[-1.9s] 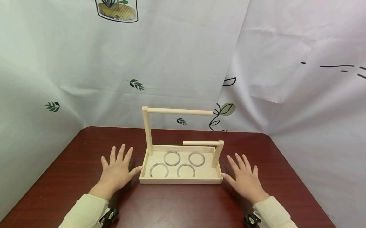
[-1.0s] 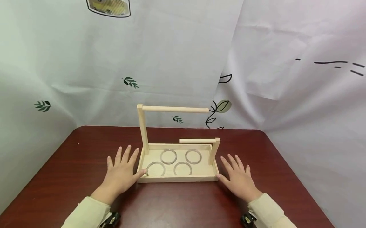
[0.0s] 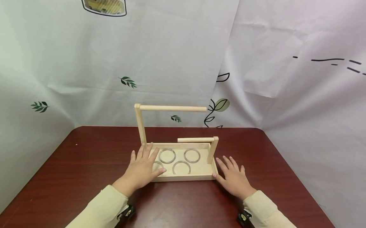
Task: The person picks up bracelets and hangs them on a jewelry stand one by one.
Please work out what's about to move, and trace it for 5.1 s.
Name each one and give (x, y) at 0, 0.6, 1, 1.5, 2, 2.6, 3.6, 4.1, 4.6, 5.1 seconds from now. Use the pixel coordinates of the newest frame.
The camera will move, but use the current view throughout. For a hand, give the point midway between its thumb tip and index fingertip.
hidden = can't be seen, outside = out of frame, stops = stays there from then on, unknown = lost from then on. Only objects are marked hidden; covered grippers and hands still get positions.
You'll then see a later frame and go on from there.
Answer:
left hand: (158, 160) (170, 160) (174, 159) (179, 160) (183, 162) (185, 165) (182, 169) stops

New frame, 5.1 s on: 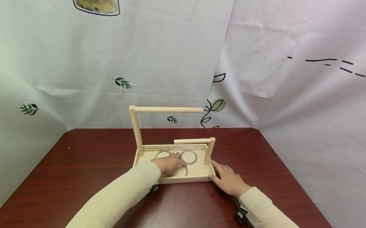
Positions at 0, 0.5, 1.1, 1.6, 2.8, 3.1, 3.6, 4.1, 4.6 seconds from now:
translucent pale purple bangle: (179, 170) (178, 170) (176, 168) (171, 157) (168, 143) (171, 142) (178, 141) (183, 141) (189, 141)
left hand: (177, 169) (176, 170) (173, 169) (168, 160) (166, 144) (170, 143) (175, 142) (180, 142) (187, 143)

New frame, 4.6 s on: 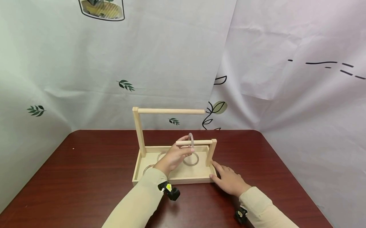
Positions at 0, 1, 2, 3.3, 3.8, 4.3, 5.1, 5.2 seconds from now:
translucent pale purple bangle: (191, 142) (204, 143) (208, 145) stops
left hand: (189, 144) (203, 145) (208, 147) (200, 154) (199, 155) (194, 156) (194, 161) (194, 161)

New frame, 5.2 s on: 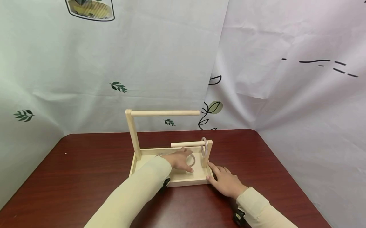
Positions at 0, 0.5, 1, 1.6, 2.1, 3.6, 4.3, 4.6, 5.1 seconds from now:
translucent pale purple bangle: (188, 160) (188, 162) (189, 164) (188, 165) (186, 163) (169, 154) (164, 149) (163, 148) (168, 145)
left hand: (190, 163) (189, 164) (187, 168) (186, 170) (184, 166) (169, 157) (163, 151) (162, 149) (165, 146)

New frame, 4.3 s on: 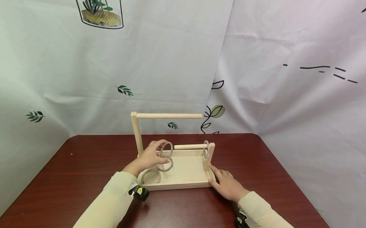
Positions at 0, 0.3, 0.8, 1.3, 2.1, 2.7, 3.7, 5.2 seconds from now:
translucent pale purple bangle: (167, 151) (166, 150) (171, 147) (177, 146) (186, 147) (190, 148) (192, 149) (192, 151)
left hand: (166, 152) (165, 151) (168, 147) (175, 148) (184, 148) (188, 149) (190, 150) (177, 156)

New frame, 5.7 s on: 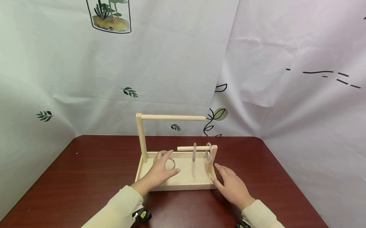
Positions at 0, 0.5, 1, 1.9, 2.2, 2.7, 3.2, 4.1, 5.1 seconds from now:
left hand: (174, 161) (165, 164) (153, 166) (142, 171) (142, 175) stops
right hand: (211, 173) (209, 177) (204, 180) (190, 180) (186, 180) (174, 179) (166, 174) (153, 167) (158, 167)

